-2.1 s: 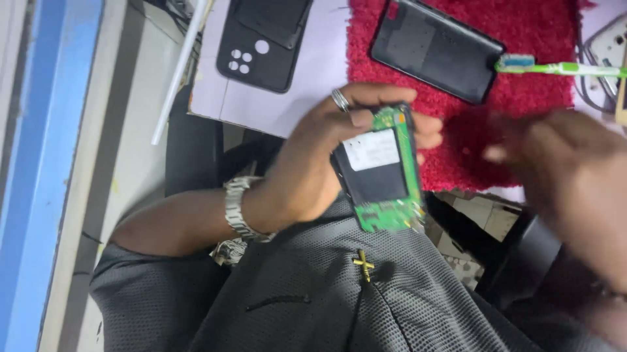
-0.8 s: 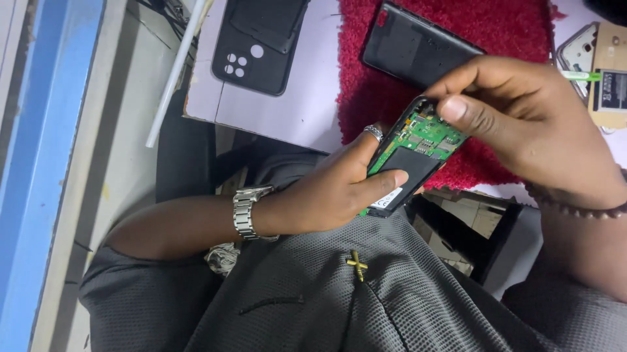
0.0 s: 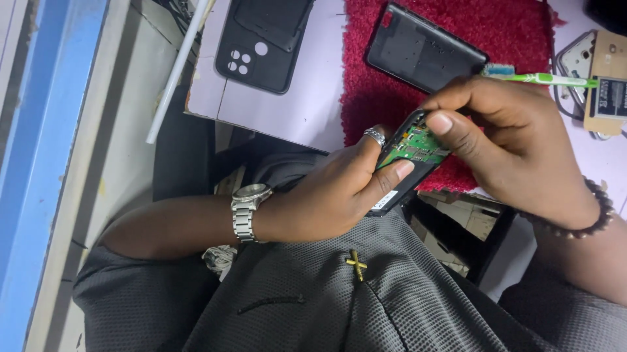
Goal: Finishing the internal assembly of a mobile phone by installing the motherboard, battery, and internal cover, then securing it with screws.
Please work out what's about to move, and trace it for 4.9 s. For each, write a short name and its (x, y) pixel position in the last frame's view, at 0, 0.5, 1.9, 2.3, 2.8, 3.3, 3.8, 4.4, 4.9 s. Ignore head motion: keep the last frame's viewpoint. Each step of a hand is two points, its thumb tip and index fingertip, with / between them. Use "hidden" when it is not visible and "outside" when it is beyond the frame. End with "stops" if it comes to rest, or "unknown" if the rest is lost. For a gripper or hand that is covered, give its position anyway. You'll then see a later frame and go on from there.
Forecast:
opened smartphone with green motherboard: (409, 162) (410, 162) (376, 148) (375, 138) (378, 152) (383, 150) (377, 141) (406, 133) (383, 148)
black internal cover frame: hidden hidden (414, 22) (417, 93) (378, 149) (383, 150) (377, 141) (406, 133) (383, 148)
left hand: (404, 172)/(386, 160) (406, 163)/(381, 166) (321, 107)/(413, 111) (317, 96)/(390, 84) (357, 136)/(415, 104) (384, 141)/(425, 112) (357, 142)/(427, 114) (424, 217)/(445, 199) (404, 201)/(416, 197)
right hand: (431, 118)/(423, 116) (448, 98)/(424, 105) (399, 7)/(406, 31) (414, 193)/(421, 172) (381, 218)/(383, 203) (386, 216)/(409, 193) (400, 206)/(390, 236) (456, 170)/(440, 221) (443, 184)/(416, 227)

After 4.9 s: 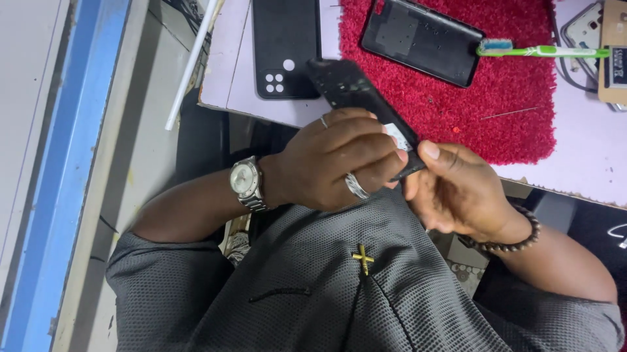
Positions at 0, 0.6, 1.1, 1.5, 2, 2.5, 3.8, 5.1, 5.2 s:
opened smartphone with green motherboard: (370, 115) (373, 133) (370, 112) (403, 95) (416, 121) (415, 125) (438, 115) (414, 176) (403, 189)
black internal cover frame: (370, 115) (373, 133) (370, 112) (403, 95) (416, 125) (415, 125) (438, 115) (414, 176) (403, 189)
left hand: (393, 165)/(402, 157) (389, 163)/(393, 163) (397, 144)/(405, 130) (393, 113)/(389, 84) (363, 100)/(392, 90) (408, 144)/(407, 138) (393, 97)/(395, 92) (357, 179)/(364, 141) (375, 192)/(366, 162)
right hand: (431, 148)/(409, 193) (407, 186)/(427, 166) (421, 157)/(436, 135) (473, 107)/(480, 102) (472, 140)/(470, 120) (423, 162)/(422, 154) (489, 134)/(484, 127) (408, 190)/(398, 179) (399, 193)/(387, 190)

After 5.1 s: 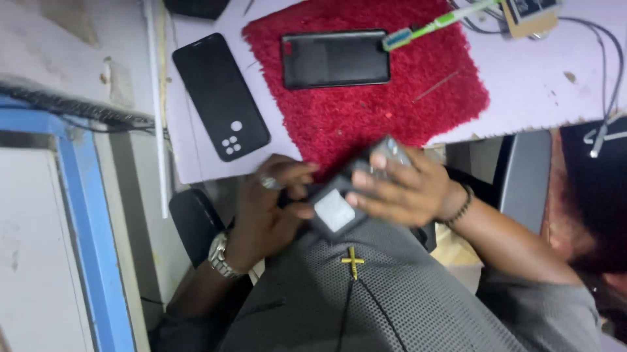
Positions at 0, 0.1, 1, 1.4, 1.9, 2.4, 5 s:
opened smartphone with green motherboard: (360, 188) (355, 201) (295, 155) (294, 173) (299, 165) (303, 158) (323, 138)
black internal cover frame: (360, 188) (355, 201) (295, 155) (294, 173) (299, 165) (303, 158) (323, 138)
left hand: (309, 214)/(309, 176) (331, 214)/(321, 188) (287, 153)/(303, 148) (288, 166)/(295, 175) (287, 166)/(291, 180) (279, 171)/(286, 139) (365, 173)/(347, 137)
right hand: (364, 195)/(350, 193) (355, 203)/(341, 208) (296, 134)/(282, 129) (296, 166)/(280, 159) (299, 201)/(289, 193) (307, 196)/(307, 198) outside

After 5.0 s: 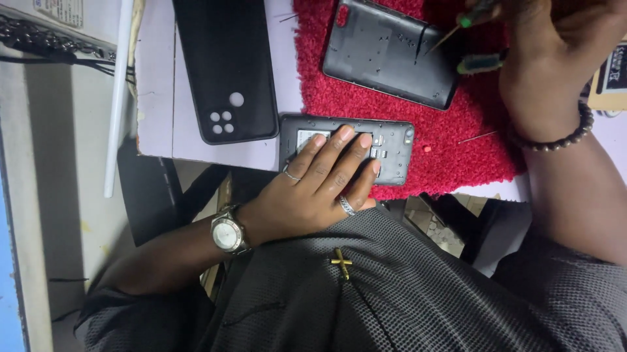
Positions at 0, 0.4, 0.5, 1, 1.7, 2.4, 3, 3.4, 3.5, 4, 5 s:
opened smartphone with green motherboard: (347, 150) (347, 149) (347, 149) (327, 132) stops
black internal cover frame: (347, 150) (347, 149) (347, 149) (327, 132) stops
green precision screwdriver: (472, 15) (478, 9) (478, 8) (495, 24) (479, 25) (484, 65) (477, 74) (472, 77) (472, 78) (470, 85) (469, 82)
left hand: (381, 206)/(380, 163) (382, 205)/(380, 162) (382, 205)/(380, 163) (374, 212)/(362, 141) stops
right hand: outside outside outside outside/(526, 9) (483, 30)/outside (457, 71)/(483, 55) (407, 117)/(441, 86) (448, 98)/(493, 38) (419, 122)/(450, 63) (410, 130)/(447, 63) (420, 106)/(431, 84)

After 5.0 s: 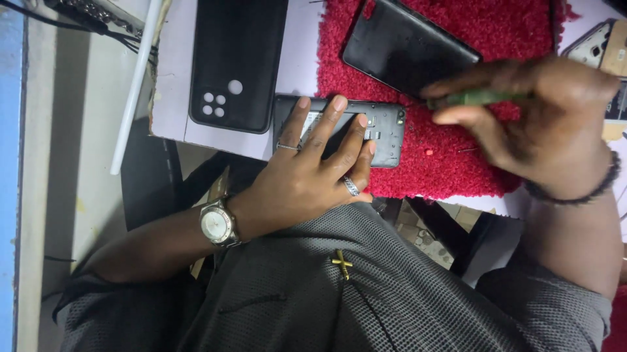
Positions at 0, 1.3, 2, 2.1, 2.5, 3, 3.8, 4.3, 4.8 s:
green precision screwdriver: (480, 97) (496, 84) (540, 46) (538, 43) (535, 46) (510, 120) (498, 128) (474, 184) (493, 143)
left hand: (375, 206)/(374, 146) (374, 204)/(372, 146) (380, 198)/(371, 149) (380, 202)/(370, 150) (377, 190)/(370, 150) (376, 204)/(371, 148) stops
right hand: (432, 115)/(444, 96) (441, 91)/(557, 48) (504, 36)/outside (502, 34)/outside (503, 40)/(626, 17) (446, 126)/(607, 110) (432, 140)/(588, 124) (509, 201)/(440, 167) (556, 132)/(446, 137)

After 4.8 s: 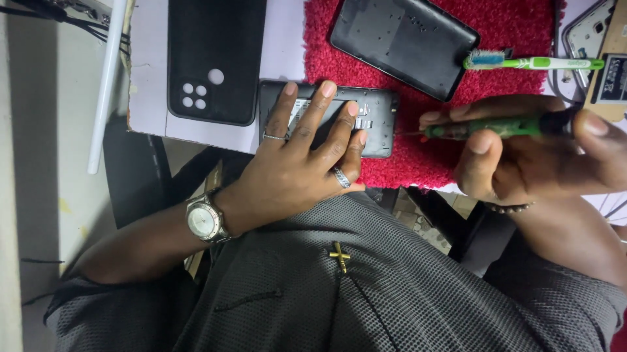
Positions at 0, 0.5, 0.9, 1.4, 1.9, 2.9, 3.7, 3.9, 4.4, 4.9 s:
green precision screwdriver: (498, 127) (499, 131) (497, 141) (480, 144) (482, 139) (454, 152) (464, 138) (464, 133) (486, 117) (522, 10)
right hand: (570, 114)/(447, 122) (576, 117)/(431, 130) (580, 134)/(453, 129) (485, 145)/(470, 120) (429, 157)/(486, 133) (413, 170)/(439, 145) (420, 178)/(451, 147) (446, 162)/(456, 135) (449, 151)/(447, 119) (493, 20)/outside

